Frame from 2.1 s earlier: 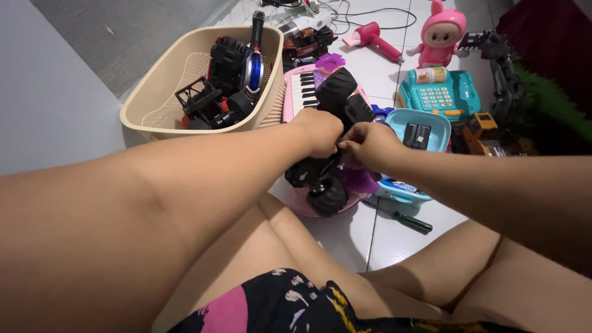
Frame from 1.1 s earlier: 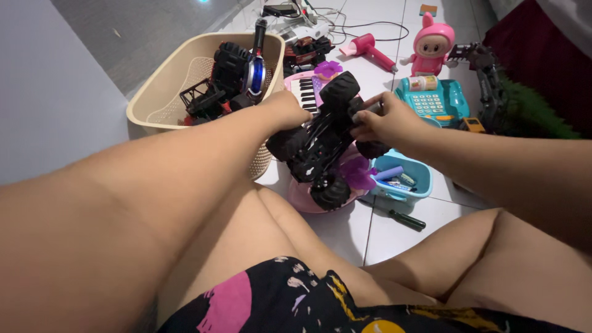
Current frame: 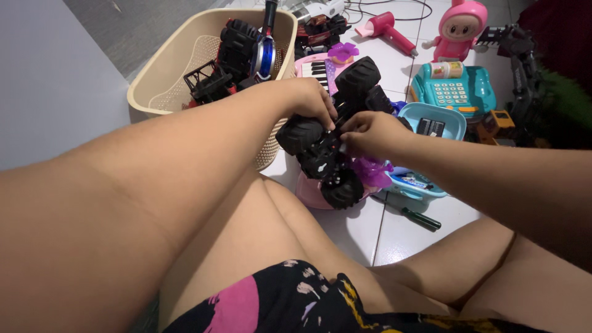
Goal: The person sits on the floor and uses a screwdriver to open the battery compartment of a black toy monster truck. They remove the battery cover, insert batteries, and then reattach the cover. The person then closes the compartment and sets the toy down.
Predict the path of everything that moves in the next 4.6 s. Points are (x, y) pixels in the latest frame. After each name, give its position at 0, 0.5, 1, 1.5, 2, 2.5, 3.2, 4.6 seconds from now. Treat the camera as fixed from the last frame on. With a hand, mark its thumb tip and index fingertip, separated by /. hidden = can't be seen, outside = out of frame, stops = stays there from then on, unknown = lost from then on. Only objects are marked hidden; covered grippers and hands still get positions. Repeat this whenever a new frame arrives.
black toy monster truck: (337, 137) (335, 136) (334, 134) (340, 136) (345, 134) (338, 134) (361, 106) (332, 140)
black battery cover: (430, 128) (430, 128) (430, 128) (430, 128) (430, 128) (430, 128) (427, 123) (413, 98)
grey cylindrical battery: (343, 145) (341, 136) (341, 133) (346, 124) (347, 131) (340, 131) (360, 101) (326, 135)
left hand: (327, 131)/(331, 119) (324, 131)/(331, 118) (323, 130)/(332, 117) (347, 119)/(324, 114) (346, 126)/(319, 115) (342, 132)/(321, 129) (357, 100)/(349, 110) (327, 133)/(325, 142)
right hand: (345, 137)/(344, 133) (348, 128)/(351, 118) (349, 125)/(358, 116) (366, 163)/(345, 131) (362, 169)/(345, 136) (437, 112)/(433, 108) (429, 146)/(439, 118) (415, 88)/(417, 93)

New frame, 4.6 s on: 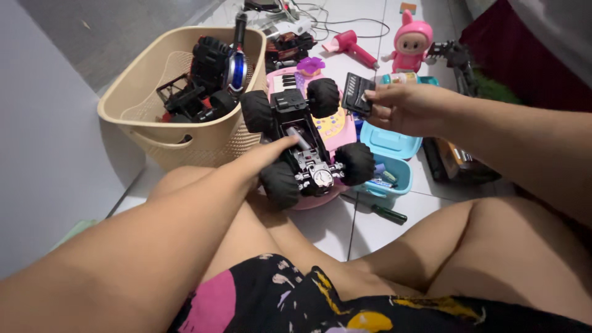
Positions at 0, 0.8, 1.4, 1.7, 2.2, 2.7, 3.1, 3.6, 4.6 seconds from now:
black toy monster truck: (303, 143) (322, 133) (369, 116) (388, 103) (387, 87) (391, 85) (404, 86) (409, 84) (432, 65)
black battery cover: (358, 94) (332, 116) (406, 115) (449, 105) (504, 133) hidden hidden hidden hidden
grey cylindrical battery: (298, 139) (311, 125) hidden hidden hidden hidden hidden hidden hidden
left hand: (298, 137)/(298, 146) (311, 128)/(312, 141) (360, 114)/(370, 132) (377, 95)/(389, 116) (381, 70)/(409, 92) (372, 52)/(412, 75) (384, 45)/(424, 81) (386, 39)/(432, 80) (435, 53)/(459, 90)
right hand: (369, 91)/(371, 95) (355, 108)/(353, 103) (390, 134)/(378, 99) (417, 118)/(407, 82) (432, 97)/(434, 75) (445, 106)/(441, 76) (442, 104)/(455, 78) (449, 97)/(451, 73) (460, 71)/(431, 36)

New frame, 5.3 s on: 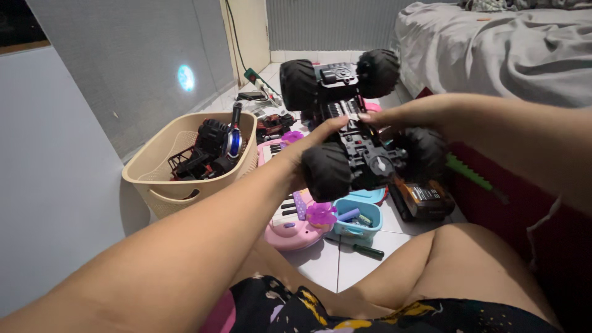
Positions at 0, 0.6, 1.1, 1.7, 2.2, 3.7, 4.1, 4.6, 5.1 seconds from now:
black toy monster truck: (353, 125) (339, 120) (339, 103) (323, 173) (308, 194) (302, 190) stops
black battery cover: (344, 116) (331, 114) (339, 100) (322, 173) (307, 193) (301, 191) stops
green-handled screwdriver: (361, 250) (361, 250) (361, 250) (361, 250) (361, 250) (354, 269) (357, 261) (365, 255) (366, 230)
left hand: (345, 120)/(369, 139) (330, 113)/(348, 127) (322, 145)/(320, 144) (288, 158)/(296, 171) (277, 183)/(272, 190) (271, 183)/(278, 192) stops
right hand: (367, 118)/(375, 142) (396, 73)/(367, 120) (377, 109)/(359, 119) (361, 148)/(351, 168) (368, 240)/(365, 242) (362, 278)/(351, 276) (384, 284)/(377, 284) (366, 266)/(362, 267) (381, 240)/(378, 241)

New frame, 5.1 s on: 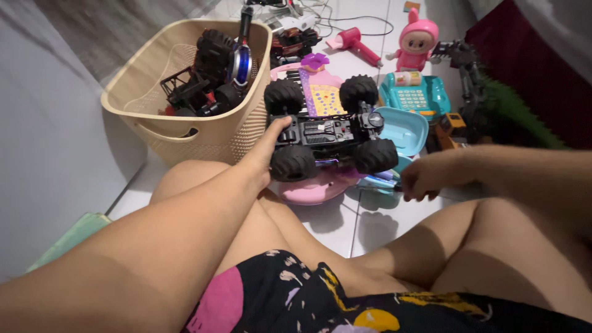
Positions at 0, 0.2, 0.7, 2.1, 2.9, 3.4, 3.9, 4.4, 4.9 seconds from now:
black toy monster truck: (327, 131) (326, 132) (328, 133) (326, 130) (315, 99) (319, 108) (315, 112) stops
black battery cover: (326, 131) (325, 133) (326, 133) (325, 131) (316, 100) (321, 110) (317, 114) stops
green-handled screwdriver: (401, 188) (440, 190) hidden (459, 38) (490, 63) (441, 143) (426, 142) stops
left hand: (289, 119)/(301, 131) (290, 118)/(301, 131) (291, 120)/(294, 129) (289, 117)/(300, 131) (290, 86)/(265, 88) (299, 92)/(265, 84) (295, 99)/(262, 93) (294, 102)/(263, 96) (297, 107)/(257, 95)
right hand: (414, 198)/(409, 197) (447, 198)/(435, 191) (430, 49)/(425, 45) (415, 44)/(441, 58) (489, 53)/(479, 61) (442, 155)/(451, 146) (429, 144)/(424, 141) (427, 148)/(416, 137) (429, 148)/(415, 137)

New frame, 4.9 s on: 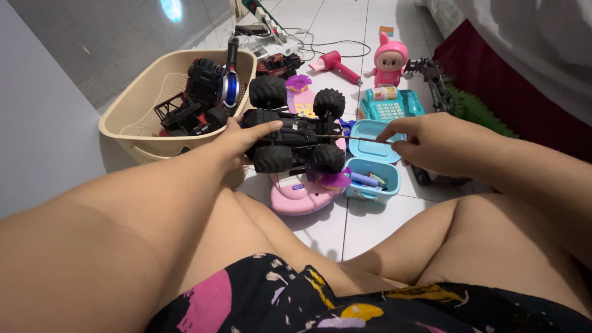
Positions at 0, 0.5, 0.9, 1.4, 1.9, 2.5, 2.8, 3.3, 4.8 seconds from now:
green-handled screwdriver: (385, 142) (385, 142) (384, 141) (381, 119) (378, 130) (373, 114) (368, 124) (374, 127) (386, 141)
left hand: (278, 124)/(242, 117) (279, 126)/(244, 117) (278, 126)/(245, 117) (278, 128)/(242, 119) (278, 128)/(240, 118) (279, 128)/(243, 120) (279, 127)/(243, 119) (282, 125)/(245, 112) (289, 126)/(252, 103)
right hand: (392, 150)/(381, 142) (390, 152)/(381, 143) (389, 152)/(378, 143) (401, 125)/(400, 111) (384, 139)/(393, 125) (410, 121)/(400, 104) (391, 132)/(394, 115) (395, 136)/(393, 121) (372, 141)/(373, 155)

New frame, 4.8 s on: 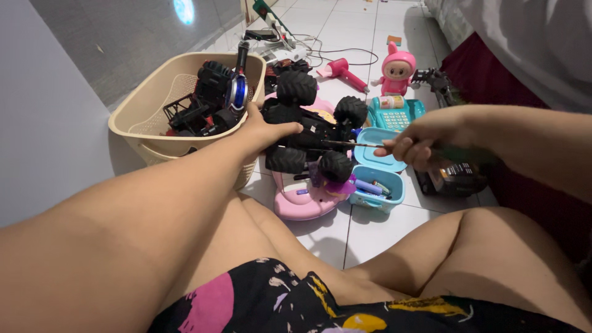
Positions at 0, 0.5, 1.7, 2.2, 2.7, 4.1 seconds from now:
green-handled screwdriver: (396, 148) (372, 129) (368, 153) (365, 138) (364, 144) (355, 144)
right hand: (382, 148)/(382, 162) (381, 131)/(381, 128) (367, 152)/(374, 167) (364, 141)/(377, 140) (361, 151)/(374, 142) (353, 146)/(364, 151)

